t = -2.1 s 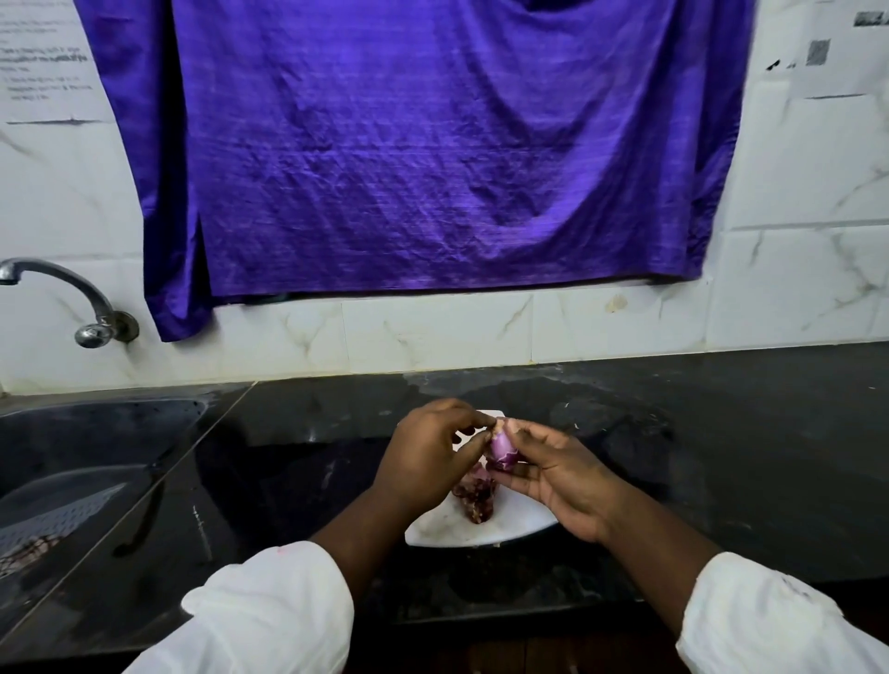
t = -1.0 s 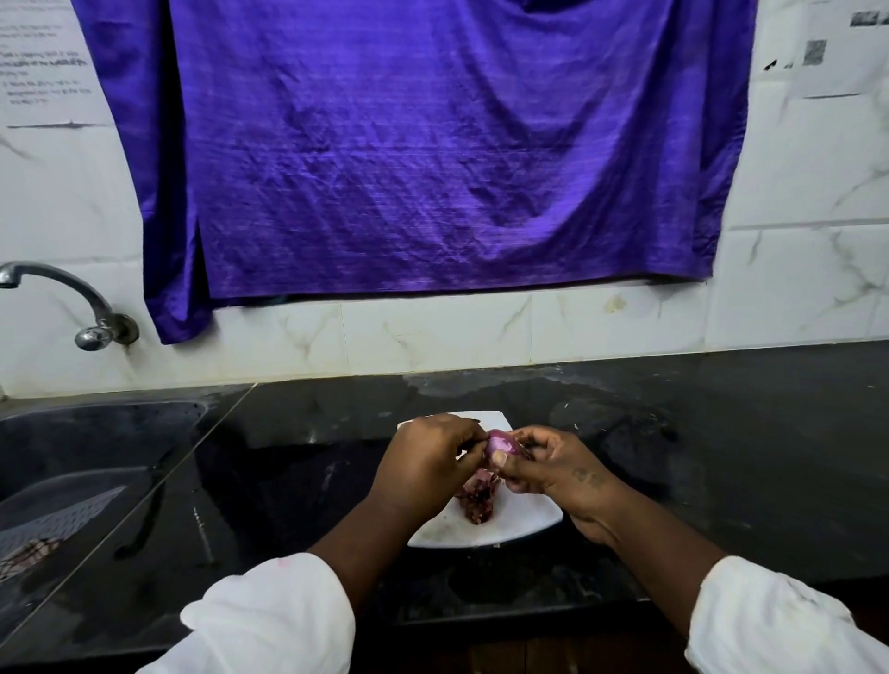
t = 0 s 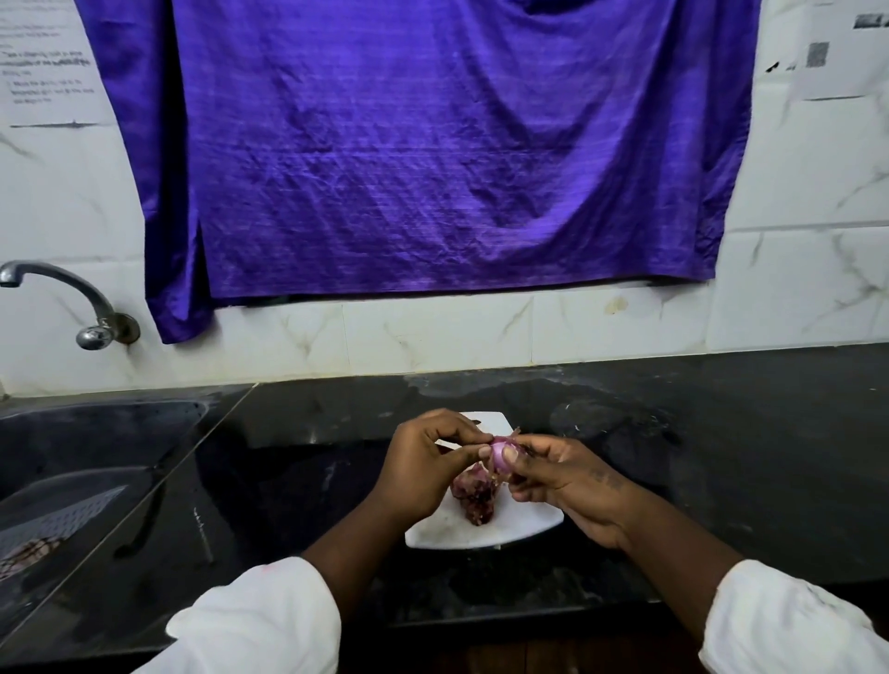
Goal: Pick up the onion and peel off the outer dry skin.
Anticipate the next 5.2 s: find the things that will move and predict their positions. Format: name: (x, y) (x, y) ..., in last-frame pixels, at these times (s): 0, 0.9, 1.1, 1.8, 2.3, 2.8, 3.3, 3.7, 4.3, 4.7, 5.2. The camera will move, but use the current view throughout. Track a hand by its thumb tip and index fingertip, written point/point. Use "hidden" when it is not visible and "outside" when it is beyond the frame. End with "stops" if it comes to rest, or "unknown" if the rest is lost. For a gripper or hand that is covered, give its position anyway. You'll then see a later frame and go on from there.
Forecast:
left hand: (487, 452)/(486, 441) (474, 437)/(474, 443) (451, 451)/(457, 454) (483, 444)/(487, 425) (484, 441)/(484, 431) (491, 442)/(492, 430) (486, 442)/(488, 440) (470, 441)/(473, 444) (491, 456)/(495, 445) (484, 442)/(492, 445) (482, 435)/(491, 428)
right hand: (502, 451)/(486, 448) (490, 485)/(483, 444) (492, 493)/(492, 418) (509, 444)/(491, 436) (511, 443)/(494, 438) (516, 442)/(498, 436) (511, 444)/(498, 436) (515, 447)/(497, 440) (519, 451)/(496, 446) (518, 446)/(496, 447) (516, 434)/(493, 440)

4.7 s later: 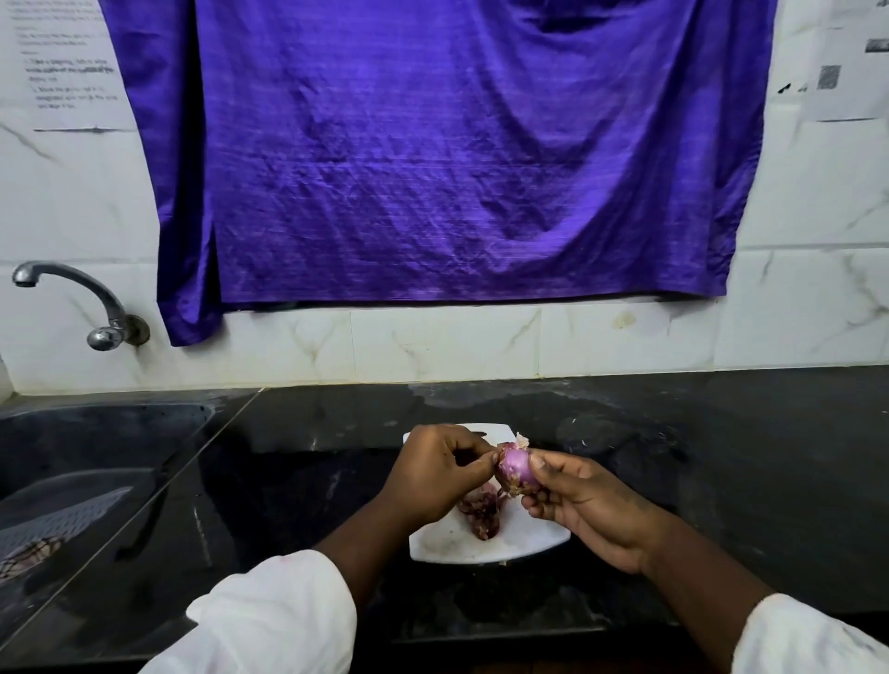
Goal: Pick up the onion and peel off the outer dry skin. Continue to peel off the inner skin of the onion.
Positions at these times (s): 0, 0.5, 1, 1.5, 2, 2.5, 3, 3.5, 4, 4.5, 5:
small red onion: (515, 467) (515, 455) (508, 421) (506, 416) (506, 412) (509, 415) (508, 417) (515, 410) (519, 408) (508, 415) (504, 419)
left hand: (492, 455)/(500, 459) (490, 448)/(499, 442) (488, 424)/(490, 427) (470, 410)/(478, 416) (491, 410)/(491, 416) (485, 418)/(489, 410) (484, 421)/(485, 418) (468, 424)/(465, 428) (475, 416)/(477, 428) (496, 430)/(491, 415) (485, 426)/(487, 419)
right hand: (527, 461)/(504, 461) (524, 449)/(502, 454) (516, 417)/(500, 409) (516, 408)/(493, 401) (508, 410)/(504, 402) (503, 411)/(503, 401) (504, 416)/(503, 403) (526, 404)/(512, 398) (536, 399)/(517, 393) (513, 408)/(509, 404) (508, 413)/(509, 408)

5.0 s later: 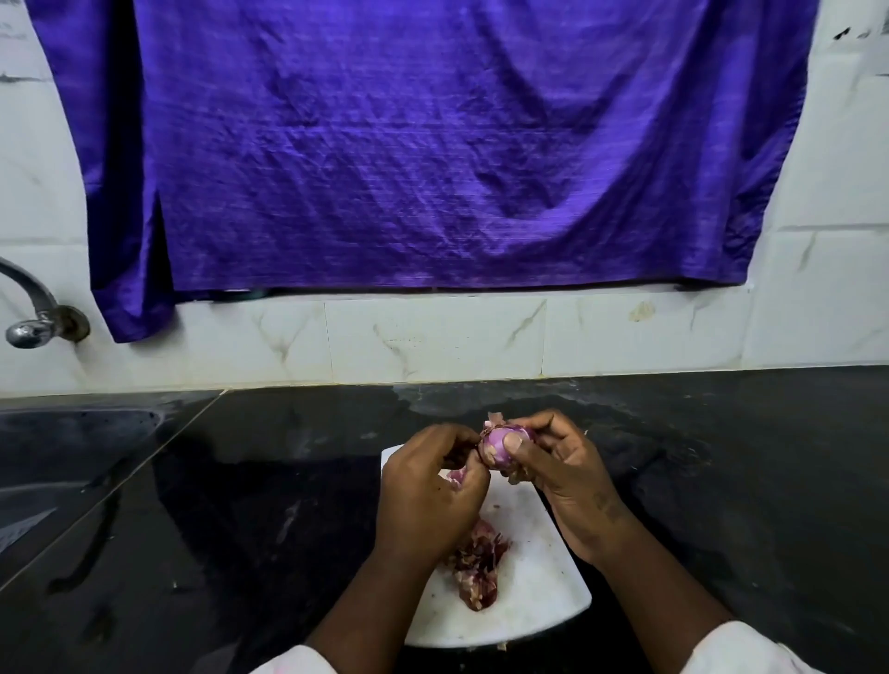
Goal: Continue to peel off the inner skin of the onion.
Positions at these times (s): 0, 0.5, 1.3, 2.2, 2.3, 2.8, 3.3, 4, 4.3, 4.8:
left hand: (479, 455)/(481, 444) (478, 458)/(482, 441) (482, 453)/(485, 446) (494, 441)/(503, 409) (488, 439)/(496, 411) (486, 446)/(485, 425) (481, 455)/(479, 427) (462, 445)/(474, 439) (481, 445)/(481, 436) (468, 451)/(473, 445)
right hand: (509, 439)/(511, 429) (506, 438)/(514, 431) (503, 438)/(522, 431) (501, 454)/(511, 409) (502, 446)/(509, 410) (491, 473)/(501, 416) stops

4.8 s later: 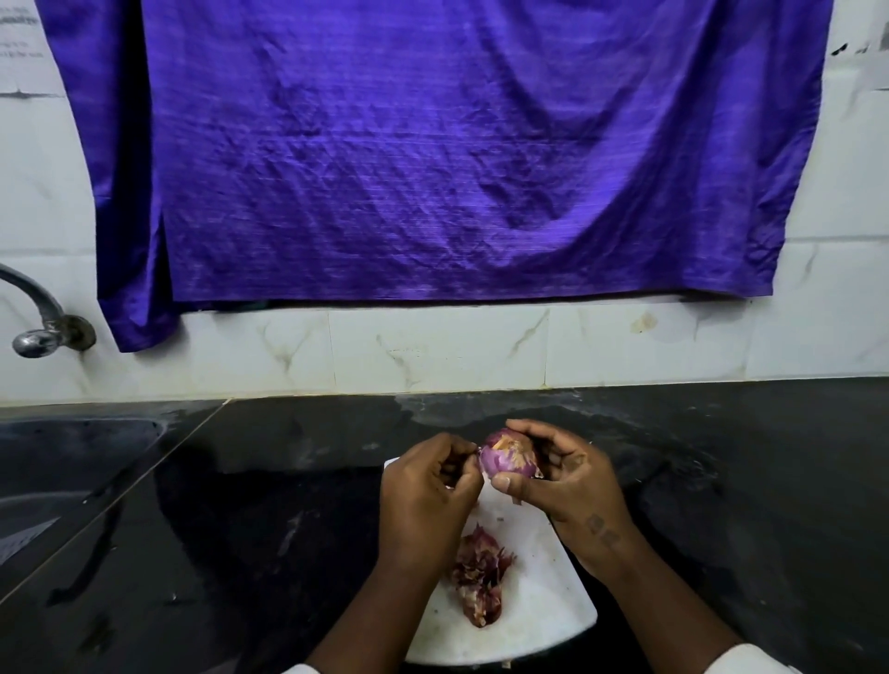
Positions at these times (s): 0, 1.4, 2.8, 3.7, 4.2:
left hand: (471, 463)/(477, 457) (484, 465)/(487, 451) (468, 459)/(472, 457) (456, 454)/(457, 462) (460, 458)/(457, 469)
right hand: (498, 488)/(510, 426) (504, 489)/(514, 418) (493, 487)/(503, 424) (510, 462)/(502, 409) (506, 478)/(508, 423)

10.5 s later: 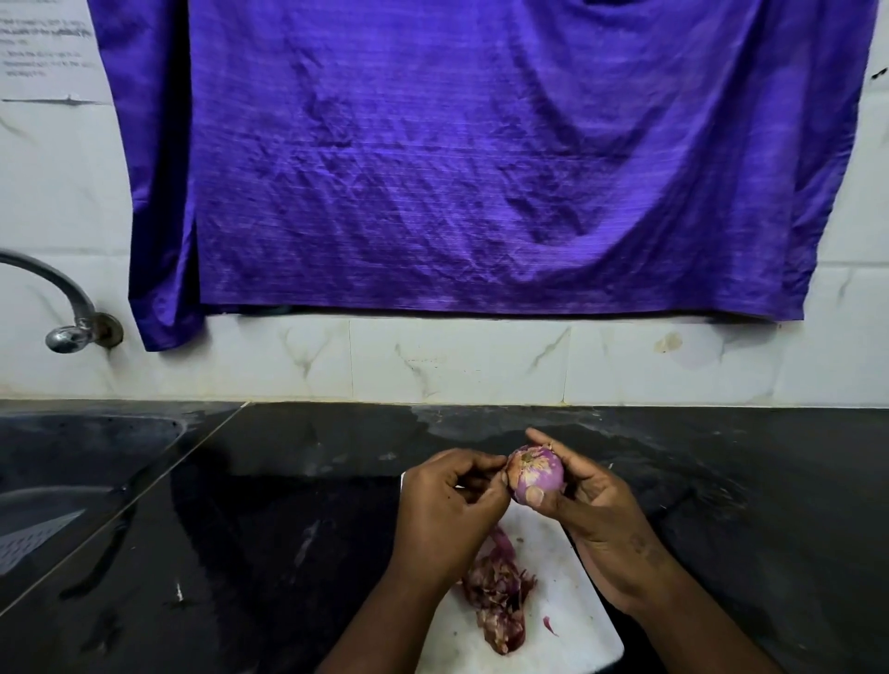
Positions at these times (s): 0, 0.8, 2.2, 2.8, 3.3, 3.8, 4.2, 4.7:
small red onion: (535, 474) (540, 469) (539, 465) (547, 456) (546, 457) (543, 462) (543, 459) (531, 477)
left hand: (504, 476)/(506, 459) (499, 473)/(508, 452) (491, 454)/(500, 488) (496, 455)/(499, 487) (503, 505)/(500, 498) (502, 465)/(503, 457) (488, 498)/(503, 492) (510, 475)/(506, 454)
right hand: (521, 499)/(525, 433) (527, 496)/(535, 433) (531, 497)/(539, 434) (550, 478)/(537, 425) (570, 468)/(536, 435) (562, 468)/(533, 434) (558, 473)/(533, 434) (523, 491)/(524, 429)

